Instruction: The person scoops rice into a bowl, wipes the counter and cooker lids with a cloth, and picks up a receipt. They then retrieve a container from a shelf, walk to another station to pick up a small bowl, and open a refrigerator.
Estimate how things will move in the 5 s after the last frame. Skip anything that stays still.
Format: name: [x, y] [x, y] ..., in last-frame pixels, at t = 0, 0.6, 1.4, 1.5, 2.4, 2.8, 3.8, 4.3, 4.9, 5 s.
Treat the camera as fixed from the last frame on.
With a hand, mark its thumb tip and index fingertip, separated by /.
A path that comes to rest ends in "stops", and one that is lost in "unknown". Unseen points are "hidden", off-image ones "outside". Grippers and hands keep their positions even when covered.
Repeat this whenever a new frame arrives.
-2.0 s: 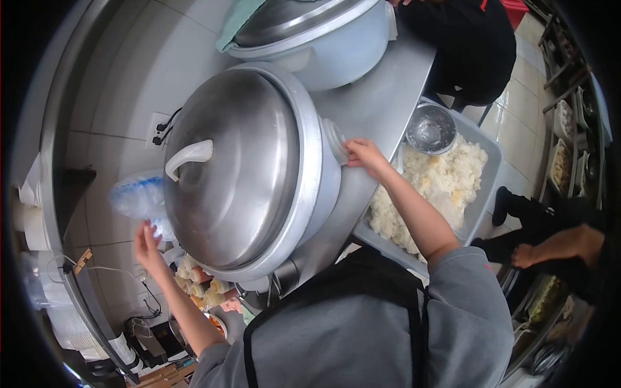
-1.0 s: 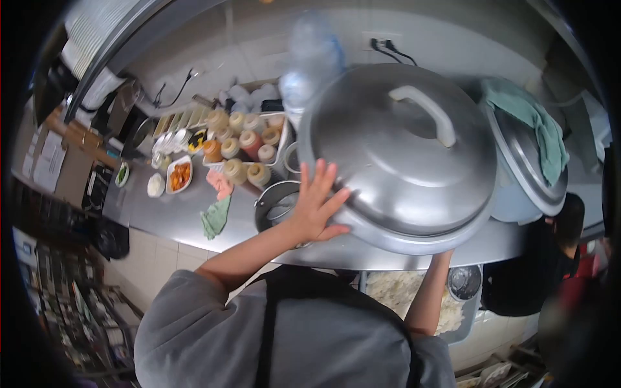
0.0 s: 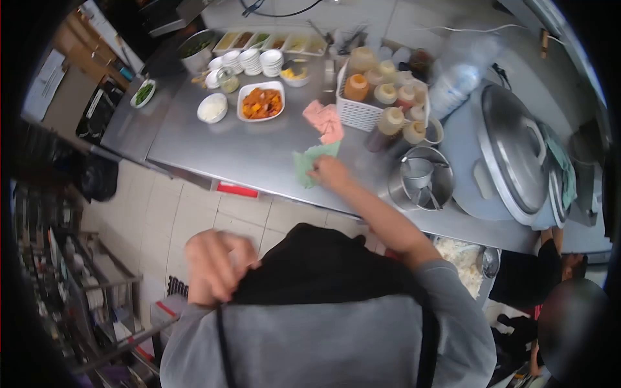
light green wiping cloth: [312, 163] [432, 152] [516, 152] [517, 143] [516, 246] [531, 158] [536, 146] [529, 161] [522, 106] [522, 106]
left hand: [217, 298]/[225, 296] [338, 189]/[355, 178] [479, 185]/[480, 183] [485, 162]/[483, 163] [505, 134]/[500, 109] [501, 135]/[501, 110] [500, 122]/[496, 102] [509, 140]/[504, 108] [508, 141]/[506, 110] unknown
right hand: [312, 172]/[318, 169] [473, 129]/[468, 129] [525, 121]/[532, 131] [514, 127]/[530, 131] [531, 244]/[531, 239] [518, 148]/[533, 147] [550, 119]/[549, 119] [541, 185]/[540, 172] [531, 112]/[525, 108] [529, 114]/[525, 108]

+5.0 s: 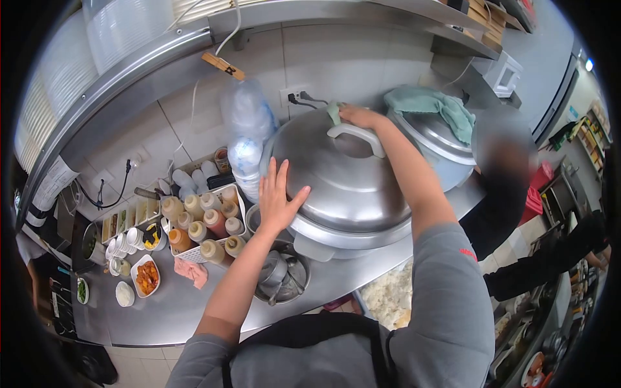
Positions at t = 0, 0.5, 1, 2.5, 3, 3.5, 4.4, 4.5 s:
light green wiping cloth: [335, 112] [426, 188] [360, 288] [414, 222] [360, 279] [342, 302] [294, 274] [290, 270]
steel pot with scoops: [282, 275] [282, 275] [282, 275] [282, 275] [282, 275] [277, 273] [201, 366] [200, 368]
right hand: [342, 114]/[339, 110] [425, 169]/[425, 159] [382, 282]/[372, 274] [389, 212]/[394, 202] [336, 278]/[338, 266] [343, 295]/[340, 285] [271, 246]/[281, 230] [264, 259]/[273, 242]

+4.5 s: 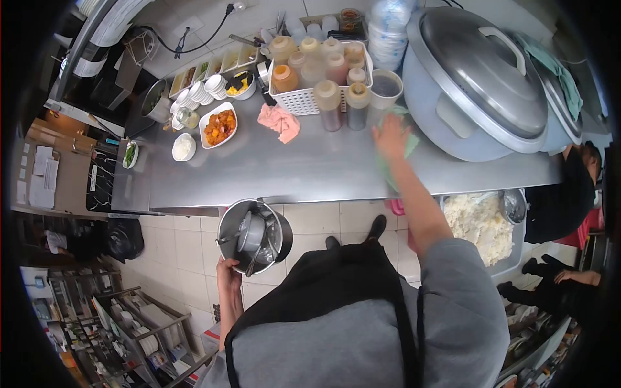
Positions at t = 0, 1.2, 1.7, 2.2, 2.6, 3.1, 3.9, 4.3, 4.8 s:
light green wiping cloth: [396, 147] [390, 175] [499, 171] [530, 175] [464, 172] [316, 190] [249, 166] [198, 185] [185, 178]
steel pot with scoops: [254, 237] [303, 203] [394, 154] [388, 135] stops
left hand: [235, 260]/[232, 246] [275, 224]/[273, 208] [366, 163]/[359, 157] [368, 143]/[361, 142] [333, 178]/[335, 183] [245, 275]/[248, 277] [191, 252]/[194, 252] [173, 202]/[172, 200] [175, 151]/[173, 143]
right hand: [372, 127]/[387, 112] [401, 204]/[386, 177] [501, 192]/[505, 166] [523, 163]/[529, 164] [453, 184]/[459, 171] [314, 216]/[304, 203] [234, 190]/[228, 169] [184, 204]/[179, 188] [171, 192]/[166, 181]

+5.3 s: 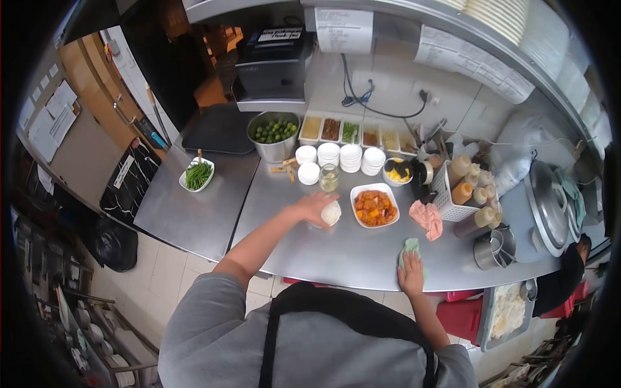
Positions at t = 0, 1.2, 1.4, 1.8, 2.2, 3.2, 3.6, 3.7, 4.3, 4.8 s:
light green wiping cloth: [409, 257] [340, 256] [346, 256] [443, 260] [430, 259] [391, 254] [391, 254] [391, 254] [387, 246] [413, 240]
white bowl of rice: [326, 211] [349, 229] [341, 221] [344, 210] stops
small glass jar: [329, 178] [329, 178] [329, 178] [329, 178] [329, 176] [328, 184] [328, 180] [331, 173] [397, 166] [390, 166]
bowl of yellow and black garnish: [398, 172] [398, 172] [398, 172] [398, 172] [398, 172] [397, 172] [407, 188] [409, 193] stops
left hand: [329, 225]/[336, 191] [352, 243]/[344, 197] [343, 236]/[338, 193] [347, 227]/[342, 186] [339, 186]/[324, 163] [341, 190]/[327, 170] [340, 185]/[328, 166] [343, 180]/[332, 160] [398, 173]/[402, 155] [379, 174]/[378, 172]
right hand: [399, 266]/[404, 251] [344, 222]/[332, 222] [353, 233]/[342, 236] [438, 254]/[447, 246] unknown

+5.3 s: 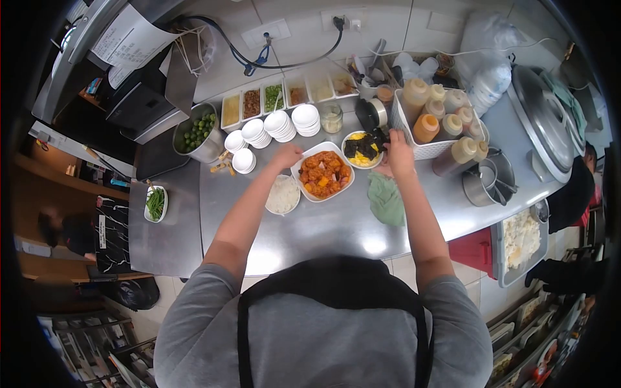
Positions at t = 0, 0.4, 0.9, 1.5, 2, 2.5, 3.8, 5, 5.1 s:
light green wiping cloth: [385, 200] [385, 200] [328, 191] [328, 197] [423, 210] [434, 218] [283, 273] [228, 264] [249, 240]
white dish of orange food: [323, 173] [319, 172] [285, 158] [272, 165] [314, 160] stops
thin green vegetable strip: hidden hidden hidden hidden [377, 244] [377, 244] [366, 181] stops
left hand: [300, 154]/[300, 154] [295, 160]/[299, 155] [259, 157]/[261, 149] [245, 168]/[248, 161] [288, 153]/[291, 147] [249, 193]/[247, 191] [216, 255]/[227, 250] [148, 225]/[159, 218] [131, 203]/[140, 194]
right hand: [388, 141]/[391, 130] [388, 169]/[392, 160] [333, 193]/[326, 183] [331, 211]/[324, 202] [427, 213]/[426, 207] [378, 241]/[380, 229] [288, 280]/[275, 275] [232, 276]/[221, 260] [255, 252]/[247, 236]

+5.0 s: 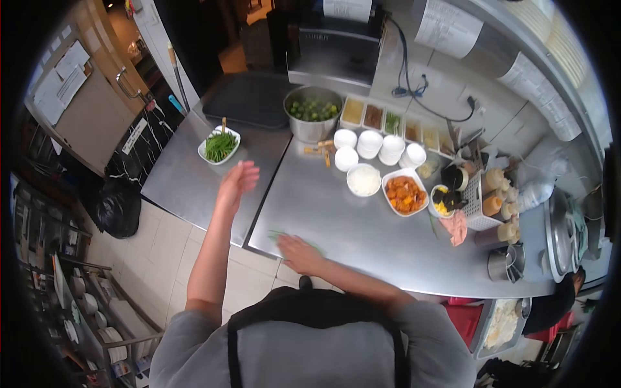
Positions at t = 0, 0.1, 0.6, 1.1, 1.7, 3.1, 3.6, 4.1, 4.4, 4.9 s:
light green wiping cloth: [291, 244] [325, 231] [418, 240] [421, 250] [421, 250] [421, 250] [421, 250] [421, 250] hidden hidden
printed paper receipt: [347, 9] [347, 9] [346, 0] [396, 98] [408, 176] [473, 246] [467, 333] outside outside hidden
printed paper receipt: hidden hidden hidden [368, 47] [420, 142] [480, 220] [478, 272] outside hidden hidden
left hand: [240, 160]/[252, 161] [250, 124]/[261, 124] outside [366, 99]/[367, 95] [376, 141]/[430, 164] [479, 255]/[475, 240] [466, 290]/[469, 284] outside unknown
right hand: [286, 258]/[283, 237] [322, 245]/[322, 227] [410, 237]/[421, 222] [429, 178]/[454, 129] [439, 181]/[444, 149] [490, 263]/[506, 240] [467, 349]/[474, 341] outside unknown

